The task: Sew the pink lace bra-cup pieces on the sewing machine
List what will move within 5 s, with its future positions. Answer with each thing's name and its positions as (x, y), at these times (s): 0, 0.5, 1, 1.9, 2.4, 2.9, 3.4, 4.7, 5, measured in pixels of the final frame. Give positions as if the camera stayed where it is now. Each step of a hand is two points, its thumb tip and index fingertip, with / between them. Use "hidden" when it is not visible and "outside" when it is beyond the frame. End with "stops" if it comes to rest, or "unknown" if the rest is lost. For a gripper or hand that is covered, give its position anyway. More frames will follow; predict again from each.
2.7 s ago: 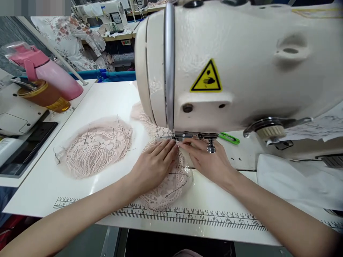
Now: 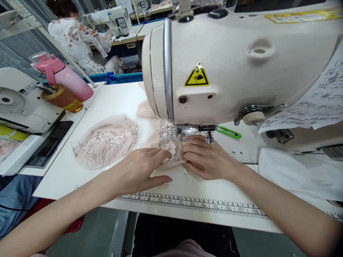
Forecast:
pink lace bra-cup piece: (165, 143) (163, 140) (162, 140) (161, 139) (165, 139) (159, 138) (158, 136) (160, 134) (160, 132)
left hand: (170, 173)/(167, 163) (172, 156)/(166, 163) (171, 158)/(174, 155) (174, 160)/(181, 145) (178, 160)/(182, 146) (171, 158)/(176, 145) (167, 150)/(174, 140) (172, 150)/(178, 138) (170, 150)/(180, 142)
right hand: (185, 160)/(185, 162) (183, 158)/(181, 160) (184, 156)/(176, 160) (186, 152)/(179, 154) (188, 147)/(184, 149) (184, 150)/(177, 153) (183, 147)/(175, 148) (189, 140)/(180, 143) (192, 142)/(182, 141)

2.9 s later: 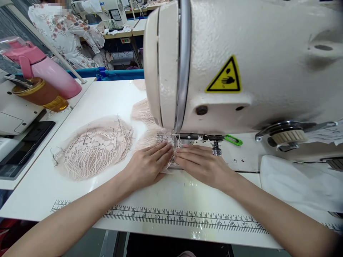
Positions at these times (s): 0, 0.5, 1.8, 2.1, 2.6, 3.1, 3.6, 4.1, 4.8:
pink lace bra-cup piece: (156, 145) (155, 142) (157, 139) stops
left hand: (170, 167)/(175, 152) (165, 158)/(172, 146) (170, 158)/(177, 144) (169, 159)/(179, 149) (165, 158)/(175, 147) (167, 159)/(176, 146) (170, 159)/(176, 145) (172, 158)/(176, 144) (169, 158)/(178, 150)
right hand: (184, 158)/(177, 161) (183, 155)/(174, 156) (190, 148)/(180, 150) (192, 149)/(181, 147) (182, 153)/(174, 156) (181, 156)/(175, 158) (182, 154)/(177, 156) (187, 149)/(182, 150) (193, 147)/(184, 146)

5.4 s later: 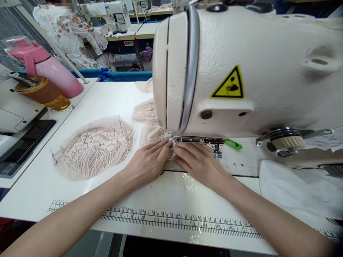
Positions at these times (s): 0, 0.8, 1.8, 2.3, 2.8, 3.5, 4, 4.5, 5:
pink lace bra-cup piece: (157, 136) (158, 135) (159, 135) (160, 134) (159, 135) (159, 133) (159, 134) (159, 132) (157, 128)
left hand: (164, 155)/(174, 148) (166, 157)/(176, 147) (170, 157)/(177, 146) (171, 157)/(179, 147) (166, 155)/(174, 147) (169, 157)/(173, 145) (171, 159)/(176, 147) (172, 156)/(175, 142) (172, 138)/(171, 135)
right hand: (180, 155)/(174, 154) (185, 156)/(175, 159) (191, 149)/(180, 151) (187, 152)/(180, 148) (180, 158)/(177, 153) (180, 156)/(179, 145) (179, 157)/(178, 147) (180, 155)/(179, 143) (185, 152)/(183, 145)

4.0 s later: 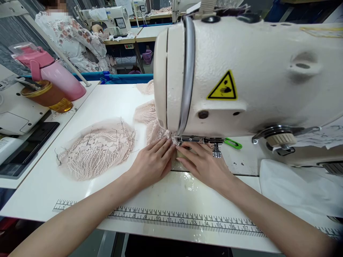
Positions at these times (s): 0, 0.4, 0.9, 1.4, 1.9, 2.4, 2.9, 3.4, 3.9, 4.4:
pink lace bra-cup piece: (97, 149) (97, 149) (97, 149) (97, 149) (100, 149) (165, 193) (172, 198) (166, 173) (164, 169) (164, 167)
left hand: (172, 159)/(177, 147) (172, 156)/(176, 142) (172, 139)/(171, 136) (126, 145)/(118, 129) (92, 149)/(98, 151) (176, 201)/(179, 202) (177, 177)/(177, 163) (174, 159)/(180, 144) stops
right hand: (180, 157)/(178, 147) (181, 154)/(180, 144) (185, 152)/(184, 145) unknown

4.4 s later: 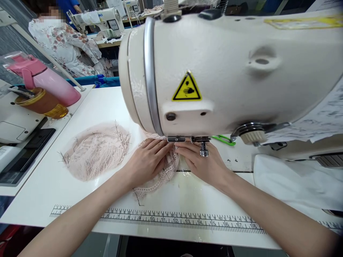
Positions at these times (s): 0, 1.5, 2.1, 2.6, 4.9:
pink lace bra-cup piece: (157, 168) (158, 151) (153, 151) (152, 148) (151, 148)
left hand: (166, 158)/(174, 144) (160, 155)/(162, 162) (166, 161)/(174, 150) (154, 157)/(171, 149) (162, 159)/(172, 151)
right hand: (188, 151)/(176, 150) (183, 159)/(173, 156) (179, 158)/(173, 163) (173, 162)/(166, 162) (183, 151)/(173, 153)

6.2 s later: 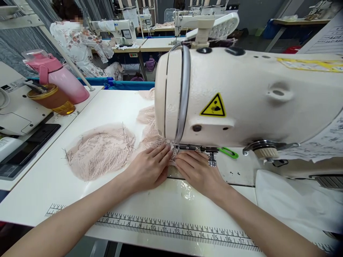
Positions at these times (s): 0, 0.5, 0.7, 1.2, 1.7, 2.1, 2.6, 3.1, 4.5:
left hand: (168, 167)/(173, 153) (171, 169)/(174, 154) (171, 167)/(175, 154) (169, 163)/(175, 157) (166, 158)/(172, 154) (166, 165)/(165, 169) (166, 163)/(158, 172) (168, 177)/(177, 157) (169, 172)/(176, 152)
right hand: (180, 163)/(176, 164) (185, 160)/(180, 159) (187, 157)/(183, 157) (186, 159)/(179, 158) (184, 161)/(174, 161) (181, 169)/(176, 169) (168, 179)/(169, 176) (173, 179)/(169, 180) (181, 171)/(176, 175)

